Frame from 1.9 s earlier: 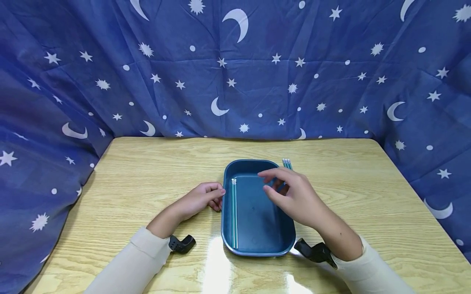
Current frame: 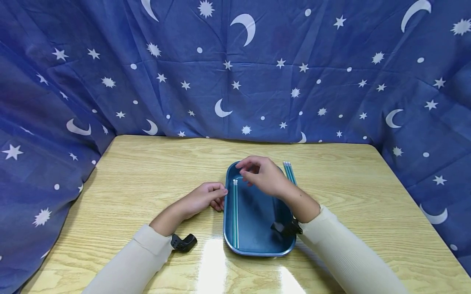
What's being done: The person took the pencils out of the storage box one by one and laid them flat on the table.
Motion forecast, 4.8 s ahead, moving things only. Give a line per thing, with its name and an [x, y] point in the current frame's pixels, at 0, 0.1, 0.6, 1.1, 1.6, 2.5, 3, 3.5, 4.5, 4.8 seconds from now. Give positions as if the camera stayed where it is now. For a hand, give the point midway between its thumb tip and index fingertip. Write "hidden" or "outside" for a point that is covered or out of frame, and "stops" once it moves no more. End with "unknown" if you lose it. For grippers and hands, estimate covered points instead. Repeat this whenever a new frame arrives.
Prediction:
teal pencil: [237, 214] [237, 214] [237, 214] [237, 214] [237, 214] [237, 214] [237, 214] [238, 213] [244, 215] [248, 215]
right hand: [238, 171] [237, 171] [235, 172] [235, 177] [236, 186] [234, 187] [234, 188] stops

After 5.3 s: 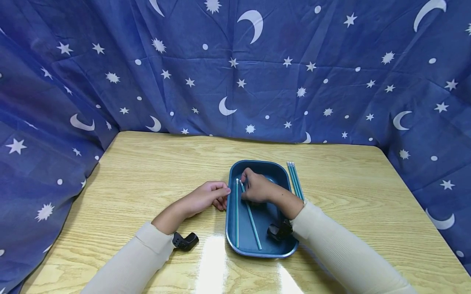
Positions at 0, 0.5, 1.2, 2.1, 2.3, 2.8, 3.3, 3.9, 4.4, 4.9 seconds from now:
teal pencil: [251, 215] [249, 214] [249, 203] [273, 187] [282, 185] [296, 184] [303, 185] [306, 184] stops
right hand: [240, 189] [240, 186] [244, 172] [276, 155] [282, 153] [296, 155] [300, 157] [304, 160] [305, 162] [307, 165]

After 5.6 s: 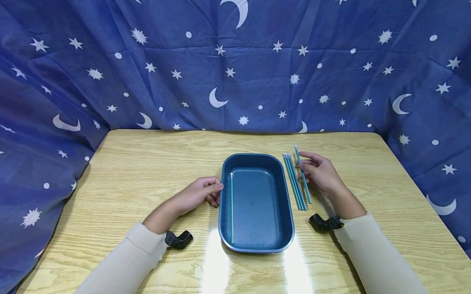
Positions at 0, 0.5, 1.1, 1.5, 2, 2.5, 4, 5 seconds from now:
right hand: [299, 158] [300, 159] [298, 164] [296, 167] [296, 168] [296, 168] [296, 168] [295, 162]

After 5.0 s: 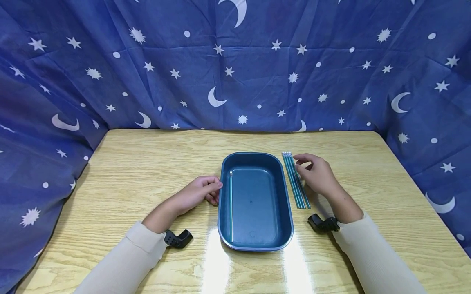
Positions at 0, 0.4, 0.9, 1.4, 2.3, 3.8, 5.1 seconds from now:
right hand: [294, 161] [292, 161] [289, 160] [284, 159] [275, 160] [236, 158] [230, 161]

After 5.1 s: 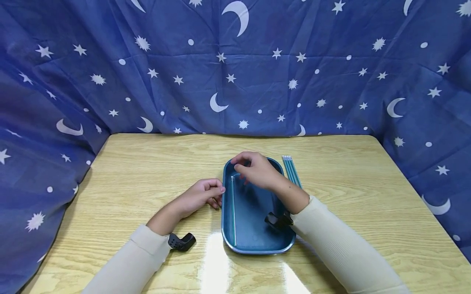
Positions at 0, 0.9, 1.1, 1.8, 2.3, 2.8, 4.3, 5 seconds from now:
teal pencil: [234, 211] [234, 211] [234, 211] [234, 211] [234, 211] [236, 211] [242, 209] [240, 201]
right hand: [232, 164] [232, 176] [232, 179] [231, 184] [231, 188] [231, 188] [234, 187] [235, 176]

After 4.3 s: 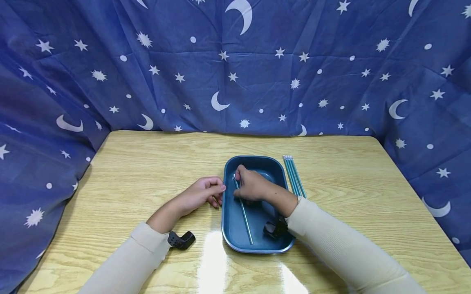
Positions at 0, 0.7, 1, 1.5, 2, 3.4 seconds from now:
teal pencil: [243, 209] [241, 201] [244, 195] [256, 187] [283, 179] [305, 186]
right hand: [234, 186] [236, 176] [241, 169] [256, 157] [285, 151] [300, 162]

